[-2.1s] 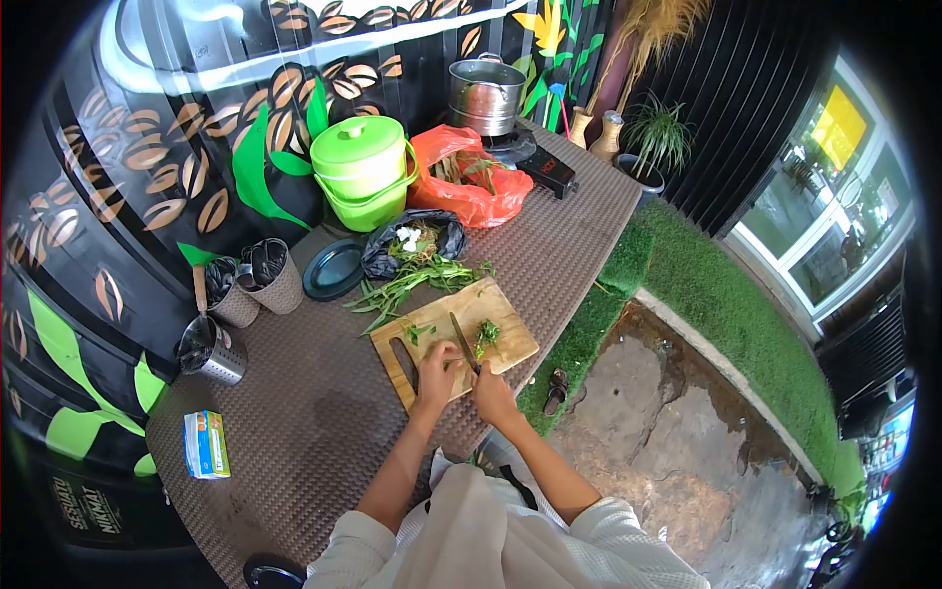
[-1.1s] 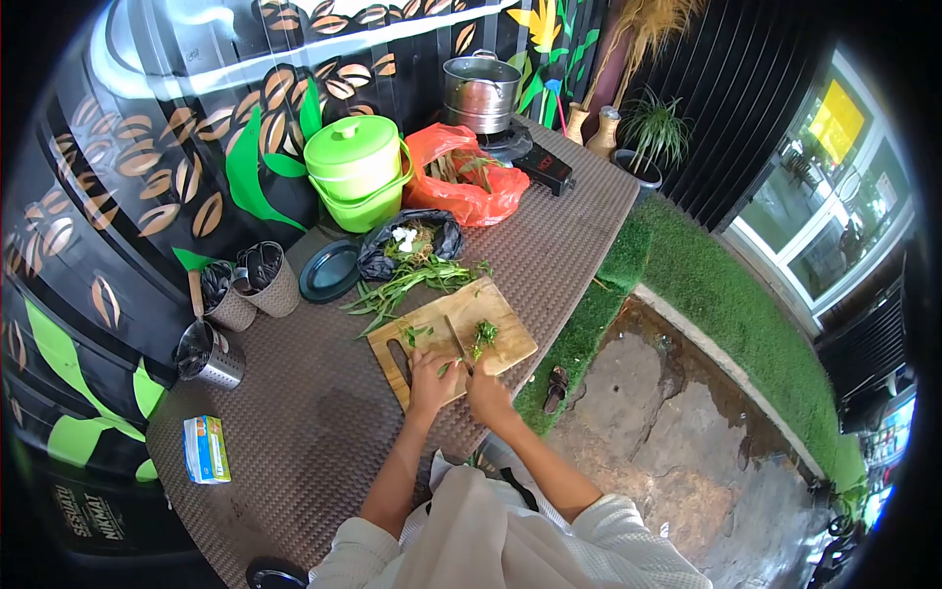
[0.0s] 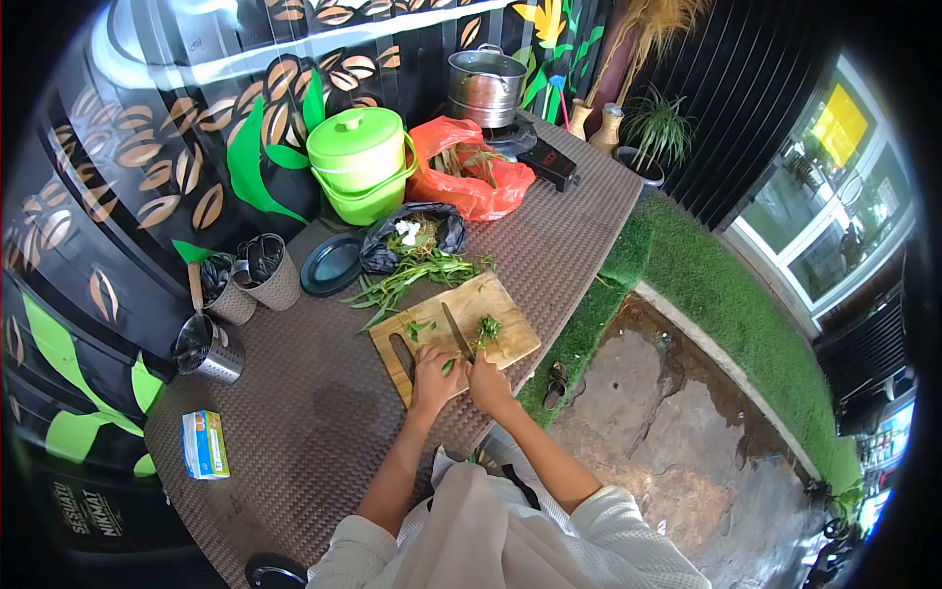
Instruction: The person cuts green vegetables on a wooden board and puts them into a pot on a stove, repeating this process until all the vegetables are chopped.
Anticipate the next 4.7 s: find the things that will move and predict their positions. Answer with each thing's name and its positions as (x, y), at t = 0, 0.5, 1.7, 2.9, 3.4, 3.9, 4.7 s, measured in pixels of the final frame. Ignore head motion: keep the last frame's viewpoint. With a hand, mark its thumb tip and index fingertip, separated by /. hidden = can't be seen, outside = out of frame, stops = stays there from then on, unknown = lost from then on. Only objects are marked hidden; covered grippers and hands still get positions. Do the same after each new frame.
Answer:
left hand: (457, 358)/(455, 353) (456, 356)/(451, 353) (452, 358)/(451, 354) (451, 361)/(450, 357) (455, 362)/(455, 333) (458, 364)/(459, 335) (454, 359)/(447, 343)

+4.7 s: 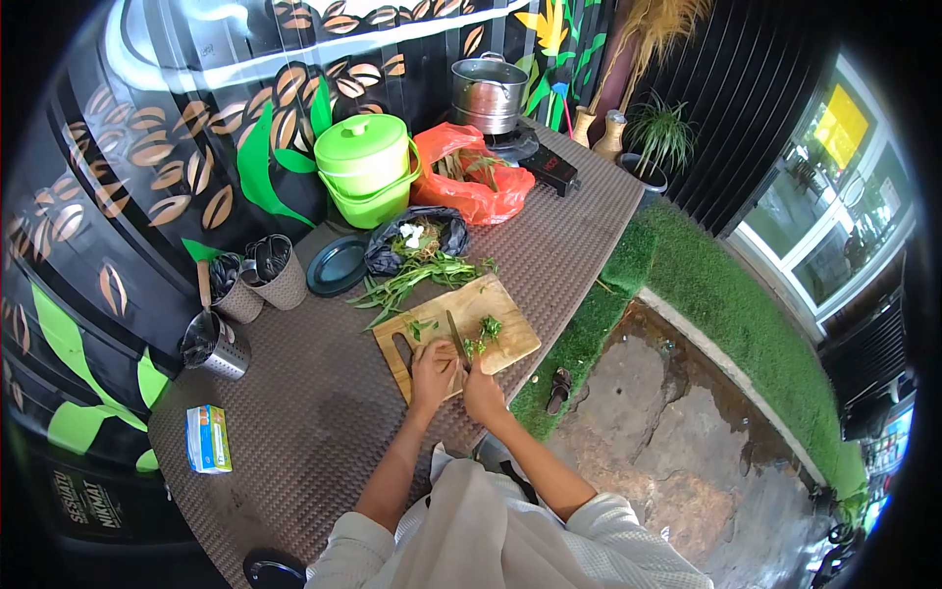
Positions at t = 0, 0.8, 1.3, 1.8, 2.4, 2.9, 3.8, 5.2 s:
green vegetable sprig: (425, 325) (425, 325) (425, 325) (425, 325) (421, 325) (393, 314) (453, 361) (451, 362)
left hand: (455, 357)/(448, 341) (452, 356)/(448, 349) (452, 354)/(445, 352) (450, 355)/(449, 348) (405, 322)/(399, 319) (399, 309)/(396, 309) (462, 353)/(461, 348) (458, 355)/(449, 339)
right hand: (460, 369)/(476, 362) (463, 374)/(475, 374) (459, 377)/(472, 375) (467, 373)/(478, 374) (471, 377)/(482, 377) (470, 385)/(480, 384) (479, 368)/(492, 369) (466, 370)/(480, 367)

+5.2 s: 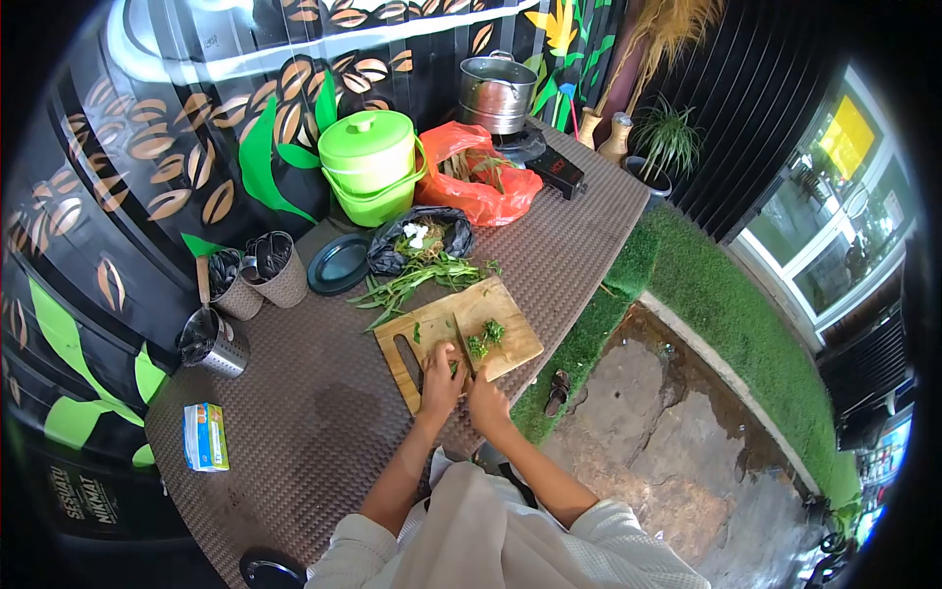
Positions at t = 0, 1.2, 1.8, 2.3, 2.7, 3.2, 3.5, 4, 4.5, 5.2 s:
left hand: (460, 360)/(452, 343) (466, 363)/(462, 358) (463, 364)/(462, 360) (464, 364)/(461, 360) (462, 366)/(460, 361) (462, 366)/(462, 358) (465, 358)/(462, 355) (467, 359)/(465, 354) (462, 359)/(464, 355) (463, 357)/(455, 341)
right hand: (468, 375)/(482, 372) (476, 368)/(491, 363) (472, 375)/(486, 372) (469, 373)/(483, 366) (468, 375)/(480, 365) (478, 375)/(493, 369) (484, 376)/(496, 365) (483, 375)/(496, 371) (476, 383)/(488, 376) (484, 387)/(491, 376)

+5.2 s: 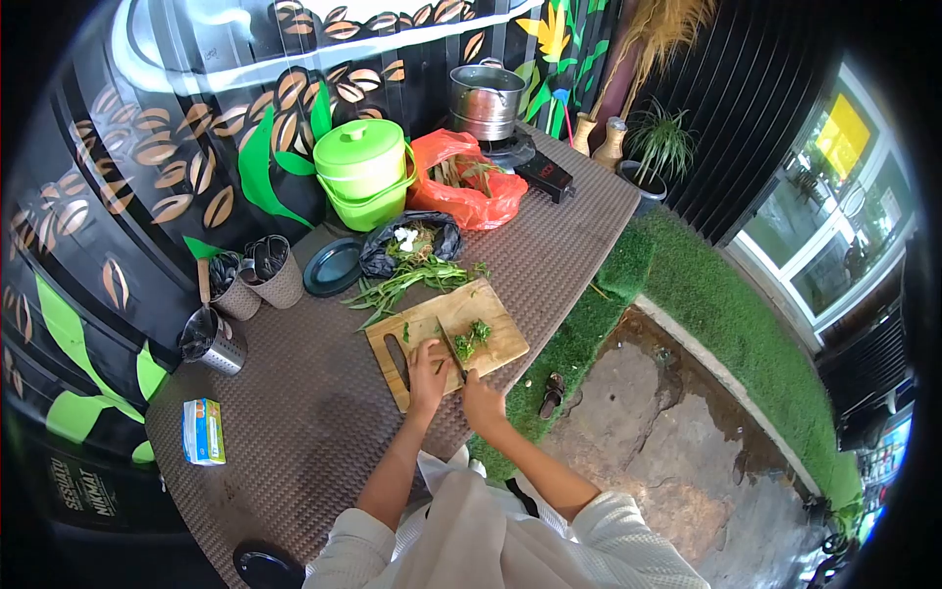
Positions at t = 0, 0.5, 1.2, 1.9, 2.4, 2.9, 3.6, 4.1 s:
left hand: (449, 354)/(441, 339) (449, 357)/(441, 341) (445, 359)/(440, 342) (445, 354)/(445, 349) (433, 334)/(434, 329) (447, 351)/(444, 346) stops

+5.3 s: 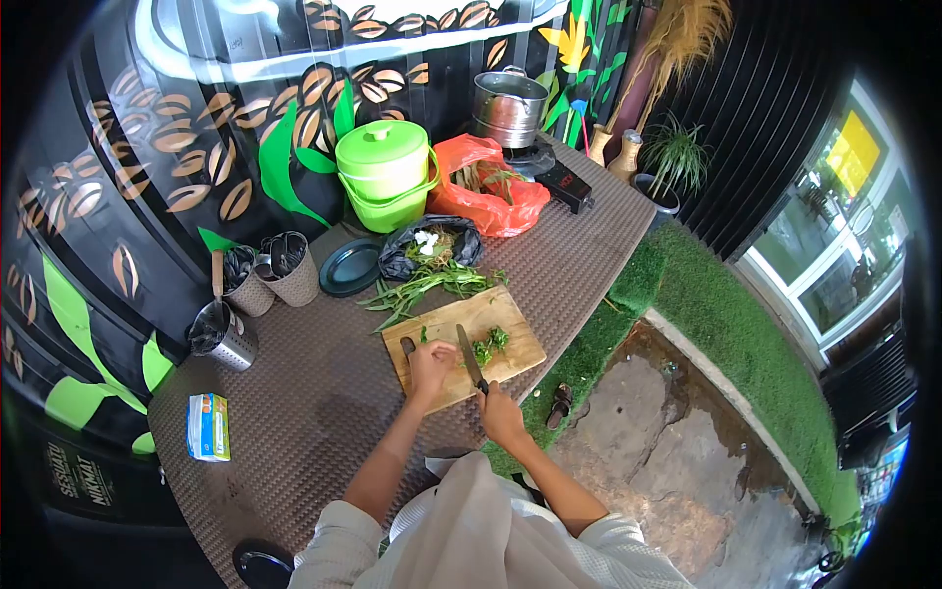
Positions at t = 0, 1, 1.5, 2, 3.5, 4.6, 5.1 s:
short green vegetable piece: (424, 334) (448, 363) stops
left hand: (455, 351)/(450, 345) (459, 359)/(458, 352) (463, 357)/(463, 354) (464, 358)/(464, 355) (457, 360)/(450, 344) (466, 367)/(465, 352) (459, 362)/(460, 358)

